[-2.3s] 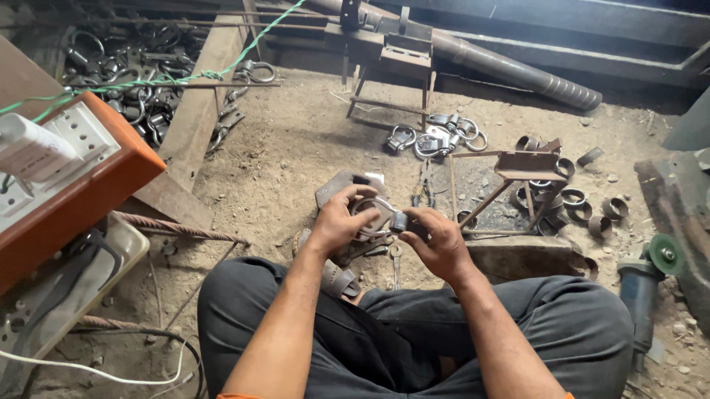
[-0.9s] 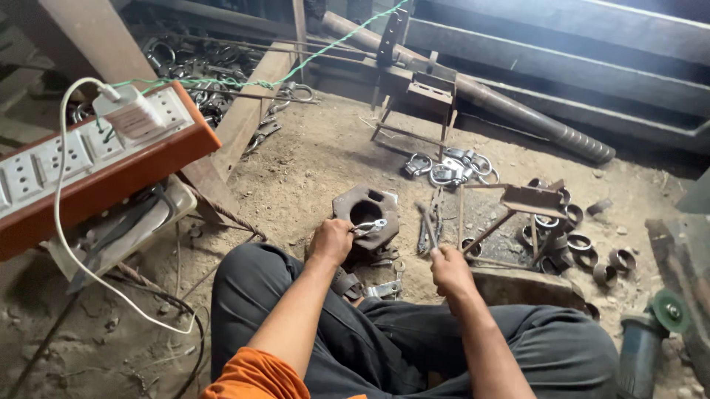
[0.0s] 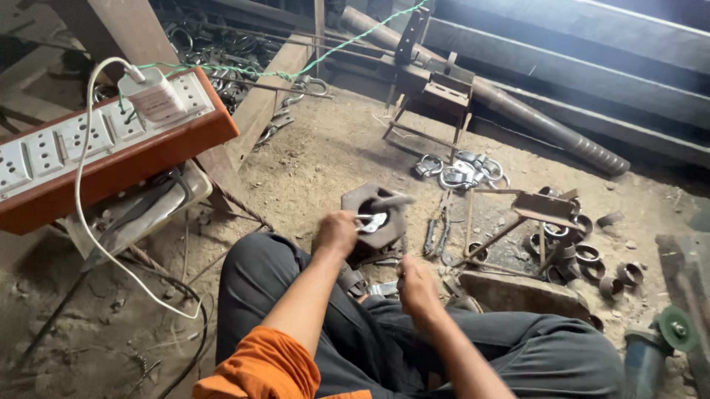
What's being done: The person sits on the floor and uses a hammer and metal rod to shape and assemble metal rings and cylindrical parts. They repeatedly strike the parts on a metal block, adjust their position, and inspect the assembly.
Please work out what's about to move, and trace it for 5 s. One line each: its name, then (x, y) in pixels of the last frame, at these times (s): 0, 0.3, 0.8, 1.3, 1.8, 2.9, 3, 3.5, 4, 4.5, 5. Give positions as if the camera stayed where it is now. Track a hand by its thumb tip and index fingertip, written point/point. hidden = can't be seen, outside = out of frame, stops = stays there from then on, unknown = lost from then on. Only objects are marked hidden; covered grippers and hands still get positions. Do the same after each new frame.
steel U-shaped shackle ring: (369, 222) (368, 216) (373, 210) (371, 202) (383, 222) (399, 225) (402, 214) (383, 198) (381, 190) (387, 197) (390, 202)
folded metal bracket with sleeve: (384, 290) (384, 290) (384, 290) (403, 263) (428, 228) (421, 238) (424, 229) (389, 232) (371, 211) (375, 221) (380, 226)
metal-handled hammer: (399, 227) (445, 213) (423, 242) (430, 245) stops
left hand: (353, 222)/(353, 222) (361, 215)/(359, 216) (368, 208)/(376, 201) (373, 198)/(374, 193) (394, 216)/(394, 218) (402, 211)/(403, 208) (401, 205)/(401, 198) (390, 192)/(381, 182) (372, 169)/(379, 181) (379, 177)/(388, 183) (381, 182)/(385, 187)
right hand: (432, 250)/(419, 263) (440, 249)/(442, 252) (413, 269)/(420, 249) (373, 284)/(371, 282) (426, 242)/(432, 227) (415, 245)/(425, 222) (414, 236)/(426, 217) (410, 230)/(408, 220) (391, 263)/(391, 257) (396, 260)/(392, 255) (429, 237)/(427, 232)

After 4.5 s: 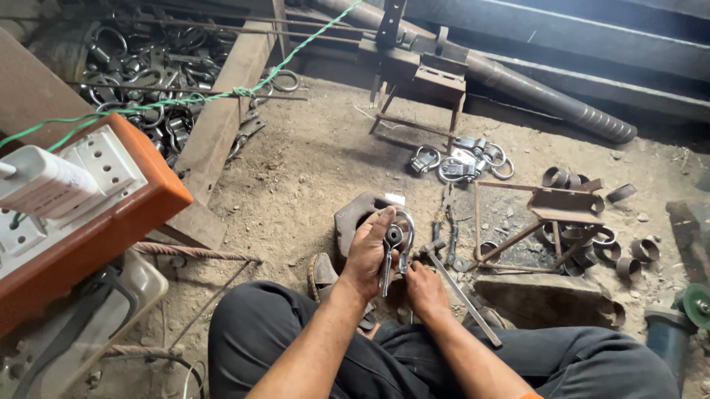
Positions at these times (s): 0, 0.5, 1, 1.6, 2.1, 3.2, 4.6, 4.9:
steel U-shaped shackle ring: (401, 233) (403, 233) (413, 248) (416, 255) (435, 252) (435, 261) (435, 258) (434, 255)
folded metal bracket with sleeve: (388, 258) (394, 260) (406, 274) (412, 285) (435, 284) (436, 306) (453, 311) (453, 307)
steel bolt: hidden (437, 264) (442, 287) (436, 286) (450, 281) (457, 285) (462, 280) (462, 278)
left hand: (388, 209)/(399, 212) (389, 212)/(394, 213) (408, 227)/(410, 224) (412, 232)/(413, 229) (436, 261)/(437, 225) (447, 288)/(441, 251) (447, 290)/(447, 278) (445, 285)/(445, 266)
right hand: (412, 279)/(406, 273) (455, 270)/(452, 263) (458, 289)/(459, 281) (435, 291)/(439, 277) (458, 282)/(460, 276) (477, 279)/(477, 275) (481, 276)/(480, 273) (482, 274)/(480, 268)

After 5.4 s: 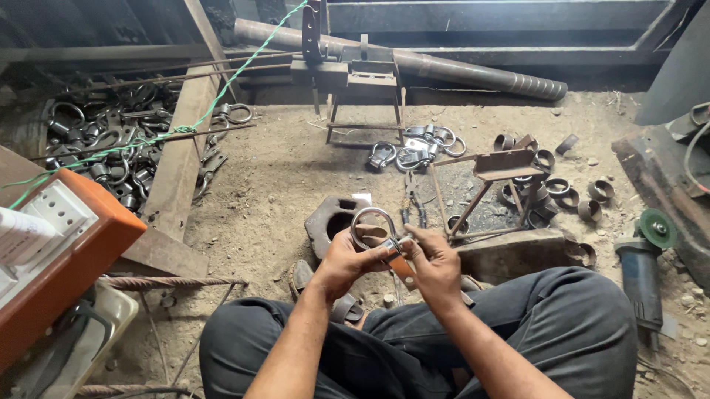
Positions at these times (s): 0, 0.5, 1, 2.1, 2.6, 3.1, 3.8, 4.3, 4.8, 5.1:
steel U-shaped shackle ring: (372, 227) (371, 227) (366, 229) (333, 201) (295, 203) (306, 240) (296, 223) (291, 191) stops
folded metal bracket with sleeve: (399, 263) (393, 252) (386, 253) (347, 236) (317, 242) (323, 275) (314, 266) (311, 235) stops
steel bolt: (404, 239) hidden hidden (348, 220) (311, 217) (320, 253) (311, 242) (307, 212) stops
left hand: (387, 248)/(386, 234) (373, 226)/(380, 235) (377, 222)/(378, 240) (318, 206)/(325, 205) (281, 200)/(296, 209) (297, 229)/(305, 239) (280, 219)/(295, 229) (276, 191)/(289, 204) stops
right hand: (404, 244)/(406, 227) (389, 269)/(392, 237) (386, 270)/(381, 246) (367, 297)/(369, 285) (353, 339)/(357, 308) (376, 336)/(408, 322) (380, 347)/(404, 331) (369, 345)/(398, 329) (370, 348)/(400, 334) (370, 349)/(392, 331)

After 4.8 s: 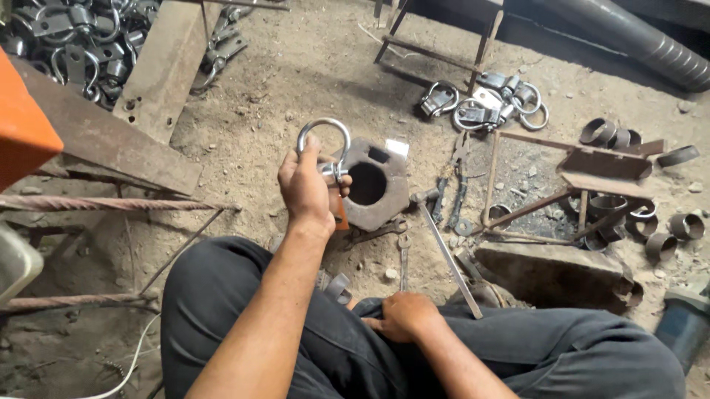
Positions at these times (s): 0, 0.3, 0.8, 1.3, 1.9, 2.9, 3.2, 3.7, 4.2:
steel U-shaped shackle ring: (324, 143) (320, 143) (324, 147) (327, 153) (323, 151) (367, 157) (373, 172) (394, 196) (408, 210)
folded metal bracket with sleeve: (334, 199) (334, 198) (335, 202) (338, 206) (335, 204) (361, 216) (364, 230) (380, 257) (395, 266)
metal-handled hammer: (446, 253) (446, 253) (446, 253) (446, 253) (434, 237) (464, 251) stops
steel bolt: (336, 172) (334, 170) (336, 174) (338, 178) (334, 175) (371, 189) (375, 201) (395, 230) (409, 243)
left hand: (307, 137)/(319, 153) (305, 136)/(316, 153) (310, 141)/(322, 157) (314, 147)/(323, 158) (312, 144)/(323, 157) (351, 152)/(367, 165) (362, 164)/(370, 181) (384, 185)/(386, 196) (391, 203)/(393, 202)
right hand: (362, 324)/(395, 317) (361, 325)/(389, 311) (373, 263)/(392, 234) (388, 254)/(410, 216) (433, 247)/(444, 226) (422, 276)/(424, 273) (424, 273)/(422, 274) (428, 277)/(428, 268) (421, 252)/(423, 242)

